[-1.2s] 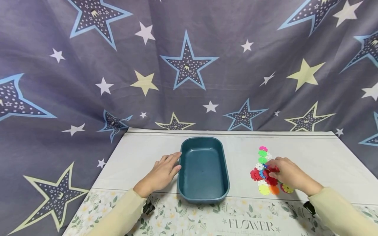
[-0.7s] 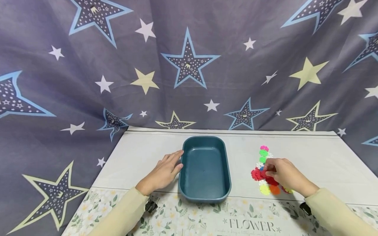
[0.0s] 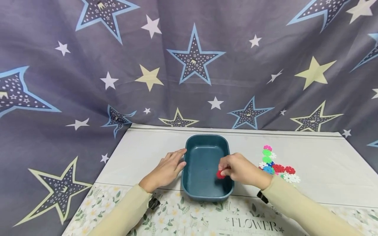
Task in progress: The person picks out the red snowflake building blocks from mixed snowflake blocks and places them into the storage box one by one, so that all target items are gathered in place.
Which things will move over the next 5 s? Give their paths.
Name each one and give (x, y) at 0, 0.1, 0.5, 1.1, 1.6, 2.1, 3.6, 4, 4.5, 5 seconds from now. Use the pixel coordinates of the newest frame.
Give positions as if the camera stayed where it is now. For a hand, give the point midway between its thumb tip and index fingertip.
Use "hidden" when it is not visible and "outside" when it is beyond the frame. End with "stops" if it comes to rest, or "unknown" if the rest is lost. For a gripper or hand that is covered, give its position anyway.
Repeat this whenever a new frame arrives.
red snowflake block: (220, 174) (218, 179) (217, 187) stops
red snowflake block: (277, 181) (277, 181) (277, 181) (277, 181) (277, 181) (274, 181) (226, 167) (216, 174) stops
right hand: (217, 173) (215, 176) (213, 181) (211, 175) (259, 168) (269, 181) (222, 166) (212, 170) (210, 172) (219, 158)

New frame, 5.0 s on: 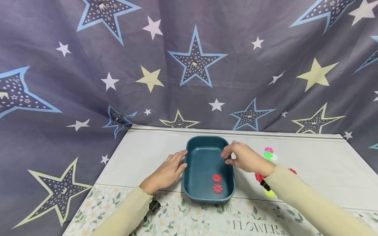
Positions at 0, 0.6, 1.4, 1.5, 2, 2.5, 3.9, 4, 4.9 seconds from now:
red snowflake block: (279, 170) (279, 170) (264, 162) (257, 162) (215, 168) stops
red snowflake block: (259, 177) (259, 177) (259, 177) (259, 177) hidden hidden (260, 175) (258, 173) (218, 158)
right hand: (220, 160) (268, 165) (260, 162) (252, 162) (211, 164) (210, 163) (259, 176) (258, 174) (214, 156)

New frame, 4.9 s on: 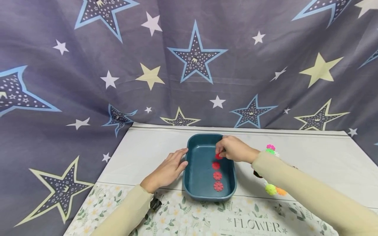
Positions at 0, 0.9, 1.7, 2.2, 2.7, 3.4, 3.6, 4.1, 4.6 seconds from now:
red snowflake block: hidden hidden hidden (261, 168) (242, 158) (215, 148) (213, 148) (214, 151) (215, 152)
right hand: (215, 154) (211, 153) (246, 167) (253, 170) (237, 159) (211, 146) (210, 144) (213, 147) (219, 139)

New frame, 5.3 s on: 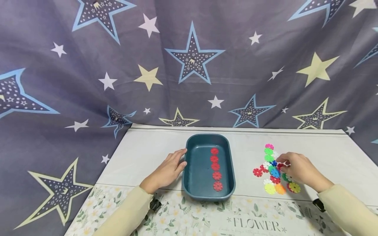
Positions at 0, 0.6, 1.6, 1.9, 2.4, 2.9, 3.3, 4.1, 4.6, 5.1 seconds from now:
red snowflake block: (281, 166) (284, 167) (241, 167) (215, 178) (198, 189) stops
red snowflake block: (258, 172) (258, 172) (258, 172) (258, 172) (258, 172) (258, 172) (258, 172) (257, 170) (245, 160) (208, 168)
right hand: (273, 165) (276, 169) (237, 167) (210, 178) (195, 187) (208, 166) (248, 165) (253, 170) (242, 162) (204, 168)

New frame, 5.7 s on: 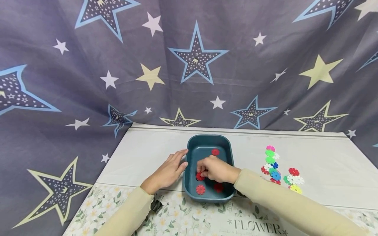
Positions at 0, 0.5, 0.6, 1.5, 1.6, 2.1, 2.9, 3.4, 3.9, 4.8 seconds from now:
red snowflake block: (276, 181) (276, 181) (276, 181) (276, 181) (276, 181) (276, 181) (270, 177) (240, 161) (215, 161) (201, 170)
right hand: (196, 173) (196, 177) (196, 177) (251, 166) (259, 169) (274, 174) (266, 177) (236, 162) (211, 160) (196, 168)

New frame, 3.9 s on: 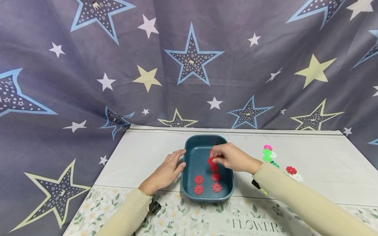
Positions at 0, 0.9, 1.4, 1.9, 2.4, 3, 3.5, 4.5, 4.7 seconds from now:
red snowflake block: (212, 161) (198, 170) stops
red snowflake block: (263, 170) (263, 170) (263, 170) (263, 170) (263, 170) (265, 168) (257, 151) (205, 159) (202, 158)
right hand: (208, 160) (194, 169) (200, 154) (246, 153) (257, 170) (258, 169) (253, 151) (201, 157) (197, 157)

